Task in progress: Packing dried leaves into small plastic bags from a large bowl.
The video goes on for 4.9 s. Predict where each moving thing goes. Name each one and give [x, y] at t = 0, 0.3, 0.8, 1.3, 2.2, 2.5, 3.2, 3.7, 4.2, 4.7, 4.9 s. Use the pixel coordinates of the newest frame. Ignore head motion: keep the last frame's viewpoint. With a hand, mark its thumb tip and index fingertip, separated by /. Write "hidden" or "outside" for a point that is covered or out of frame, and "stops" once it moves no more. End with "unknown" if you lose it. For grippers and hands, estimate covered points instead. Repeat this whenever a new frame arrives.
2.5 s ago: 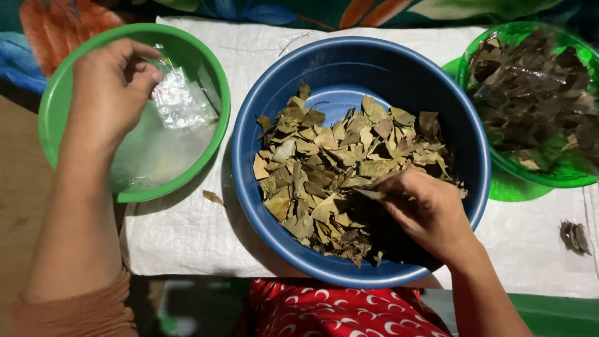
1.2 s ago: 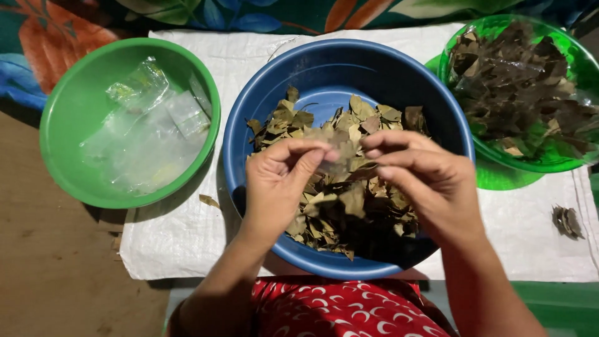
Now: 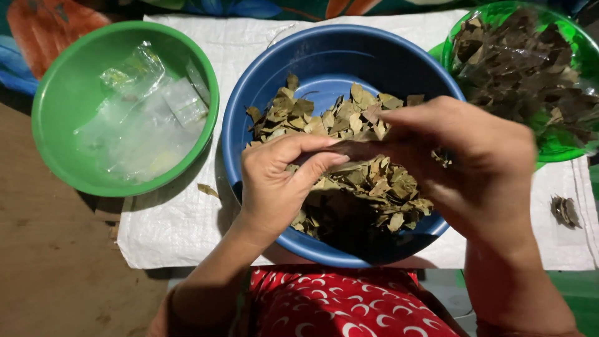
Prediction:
small clear plastic bag: [335, 157] [332, 163] [304, 162] [315, 162] [325, 179] [332, 178] [331, 173] [329, 176] [306, 173] [324, 173] [324, 177]
small bunch of dried leaves: [360, 149] [342, 157] hidden hidden hidden hidden hidden hidden hidden hidden hidden
dried olive-green leaf: hidden hidden hidden [379, 129] [352, 151] [341, 166] hidden hidden hidden hidden hidden
left hand: [342, 157]/[333, 143] [335, 159]/[331, 150] [290, 154]/[291, 140] [307, 159]/[306, 152] [320, 165]/[327, 161] [341, 179]/[335, 167] [350, 185]/[329, 146] [347, 190]/[339, 164] [309, 176]/[311, 164] [333, 188]/[328, 159] [336, 190]/[330, 158]
right hand: [382, 137]/[382, 120] [364, 164]/[352, 153] [362, 154]/[352, 156] [389, 128]/[374, 108] [365, 154]/[363, 145] [348, 163]/[352, 159] [359, 174]/[360, 175] [345, 185]/[332, 171] [321, 167]/[311, 156] [378, 157]/[386, 145] [372, 161]/[376, 146]

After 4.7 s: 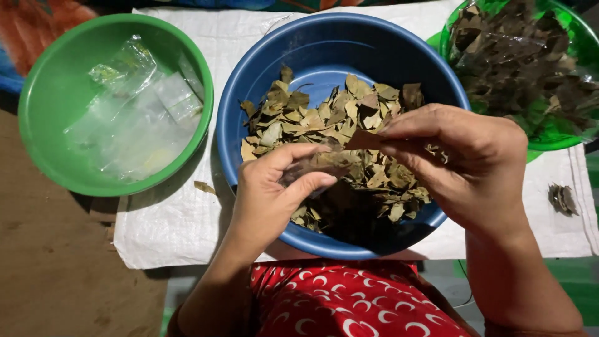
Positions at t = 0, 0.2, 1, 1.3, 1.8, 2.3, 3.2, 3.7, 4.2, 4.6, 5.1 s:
small clear plastic bag: [323, 166] [323, 169] [329, 175] [328, 170] [287, 156] [305, 159] [323, 167] [333, 172] [336, 179] [336, 178] [334, 171]
dried brown leaf: [365, 140] [359, 142] [350, 171] hidden hidden hidden hidden hidden hidden hidden hidden
dried tan leaf: hidden hidden hidden hidden hidden [354, 152] [337, 157] hidden hidden hidden hidden
left hand: [332, 180]/[327, 151] [336, 183]/[329, 150] [356, 186]/[326, 117] [340, 185]/[329, 149] [287, 157]/[285, 147] [299, 160]/[304, 154] [332, 171]/[337, 158] [337, 183]/[340, 161] [344, 193]/[346, 161] [347, 192]/[330, 139] [333, 171]/[330, 158]
right hand: [379, 147]/[386, 135] [372, 151]/[377, 136] [352, 170]/[354, 170] [345, 176]/[361, 173] [310, 181]/[307, 168] [360, 158]/[362, 147] [349, 156]/[345, 151] [370, 166]/[371, 142] [357, 177]/[355, 173] [354, 172]/[345, 161] [343, 163]/[345, 165]

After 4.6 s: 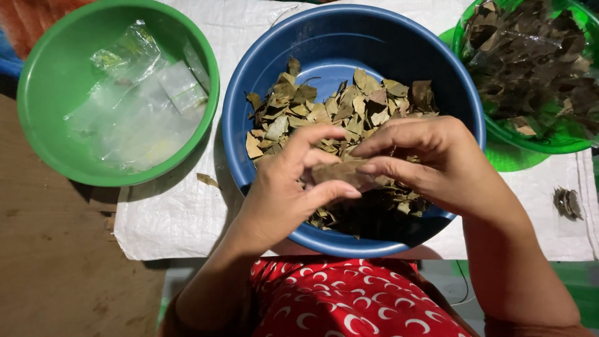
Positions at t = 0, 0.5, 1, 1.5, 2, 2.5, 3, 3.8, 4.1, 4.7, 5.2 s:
small clear plastic bag: [344, 175] [343, 167] [318, 150] [331, 155] [338, 160] [334, 158] [332, 161] [335, 169] [335, 165] [334, 170] [515, 115]
dried olive-green leaf: hidden hidden hidden [372, 143] [358, 145] [356, 149] [360, 152] [353, 158] hidden hidden hidden
left hand: [355, 190]/[340, 135] [341, 167]/[339, 154] [309, 149]/[304, 140] [317, 154]/[317, 135] [330, 161]/[331, 141] [328, 159]/[325, 140] [326, 160]/[331, 146] [336, 168]/[343, 147] [341, 179]/[347, 147] [338, 175]/[340, 161] [337, 176]/[334, 159]
right hand: [363, 169]/[354, 157] [352, 160]/[354, 162] [340, 217]/[351, 182] [379, 140]/[381, 127] [368, 143]/[365, 129] [375, 153]/[370, 141] [380, 151]/[383, 141] [364, 162]/[364, 157] [363, 161]/[368, 140] [347, 186]/[351, 129] [550, 152]/[556, 124]

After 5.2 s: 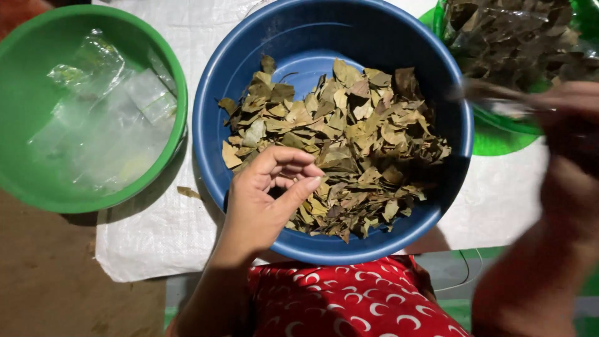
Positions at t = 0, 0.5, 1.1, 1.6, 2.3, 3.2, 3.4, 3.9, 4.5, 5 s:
small clear plastic bag: [501, 99] [523, 114] [498, 81] hidden hidden hidden hidden hidden hidden hidden
small clear plastic bag: hidden hidden hidden hidden hidden hidden hidden hidden [86, 57] [100, 64]
small stack of dried leaves: hidden hidden hidden hidden hidden hidden [351, 181] [344, 184] [341, 186] [360, 159]
left hand: [318, 182]/[313, 163] [316, 182]/[313, 167] [287, 166]/[288, 158] [223, 159]/[233, 150] [113, 80]/[115, 63] [75, 26]/[80, 30] outside/[60, 34] [159, 85]/[130, 89] [117, 70]/[63, 22] [98, 67]/[100, 60]
right hand: [540, 136]/[544, 106] [534, 122]/[529, 124] [508, 89]/[496, 83] [320, 231]/[273, 186] [343, 181]/[345, 177] [339, 192]/[327, 175] [351, 182]/[336, 170] [342, 186]/[337, 177] [350, 190]/[342, 175] [358, 162]/[366, 159]

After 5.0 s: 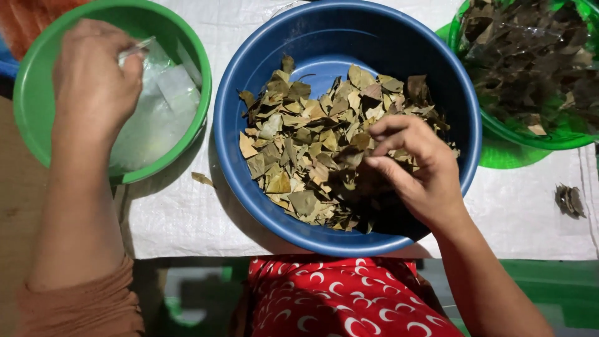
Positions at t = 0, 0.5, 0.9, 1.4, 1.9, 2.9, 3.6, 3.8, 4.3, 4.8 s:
small clear plastic bag: [137, 51] [338, 156] [344, 149] [345, 148] [352, 155] [340, 145] [348, 144] [347, 150] [344, 160] [339, 154]
small stack of dried leaves: [371, 155] [375, 146] [379, 151] [371, 165] [410, 156] [404, 115] [398, 91] [390, 109] [369, 139] [422, 90]
left hand: [135, 54]/[137, 48] [327, 158]/[320, 105] [328, 153]/[331, 112] [346, 156]/[342, 125] [336, 149]/[334, 144] [329, 126]/[327, 133] [331, 134]/[335, 128] [337, 140]/[336, 135] [335, 143]/[341, 142] [328, 141]/[331, 132]
right hand: [369, 159]/[377, 156] [377, 156]/[381, 135] [380, 157]/[384, 145] [371, 168]/[375, 159] [417, 159]/[420, 147] [406, 112]/[415, 95] [387, 103]/[416, 77] [389, 117]/[411, 94] [360, 148]/[385, 139] [410, 106]/[399, 83]

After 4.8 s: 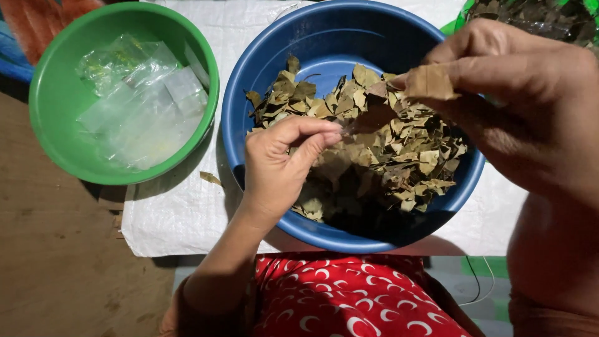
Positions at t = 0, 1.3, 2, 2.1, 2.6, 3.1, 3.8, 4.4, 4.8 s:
small clear plastic bag: [344, 148] [344, 168] [340, 165] [339, 164] [334, 161] [334, 157] [344, 170] [349, 173] [341, 155]
small stack of dried leaves: [427, 82] [364, 152] [363, 134] [358, 139] [346, 140] [348, 133] [356, 155] [375, 145] [373, 127]
left hand: [334, 135]/[336, 127] [347, 161]/[343, 152] [338, 156]/[336, 148] [339, 153]/[336, 144] [331, 149]/[332, 138] [335, 153]/[331, 131] [343, 164]/[340, 144] [344, 153]/[338, 150] [332, 148]/[320, 111]
right hand: [414, 98]/[404, 76] [382, 155]/[382, 145] [373, 134]/[382, 131] [368, 141]/[371, 138] [373, 141]/[348, 135] [368, 129]/[372, 125] [363, 163]/[363, 156] [386, 146]/[394, 138] [386, 125]/[394, 123]

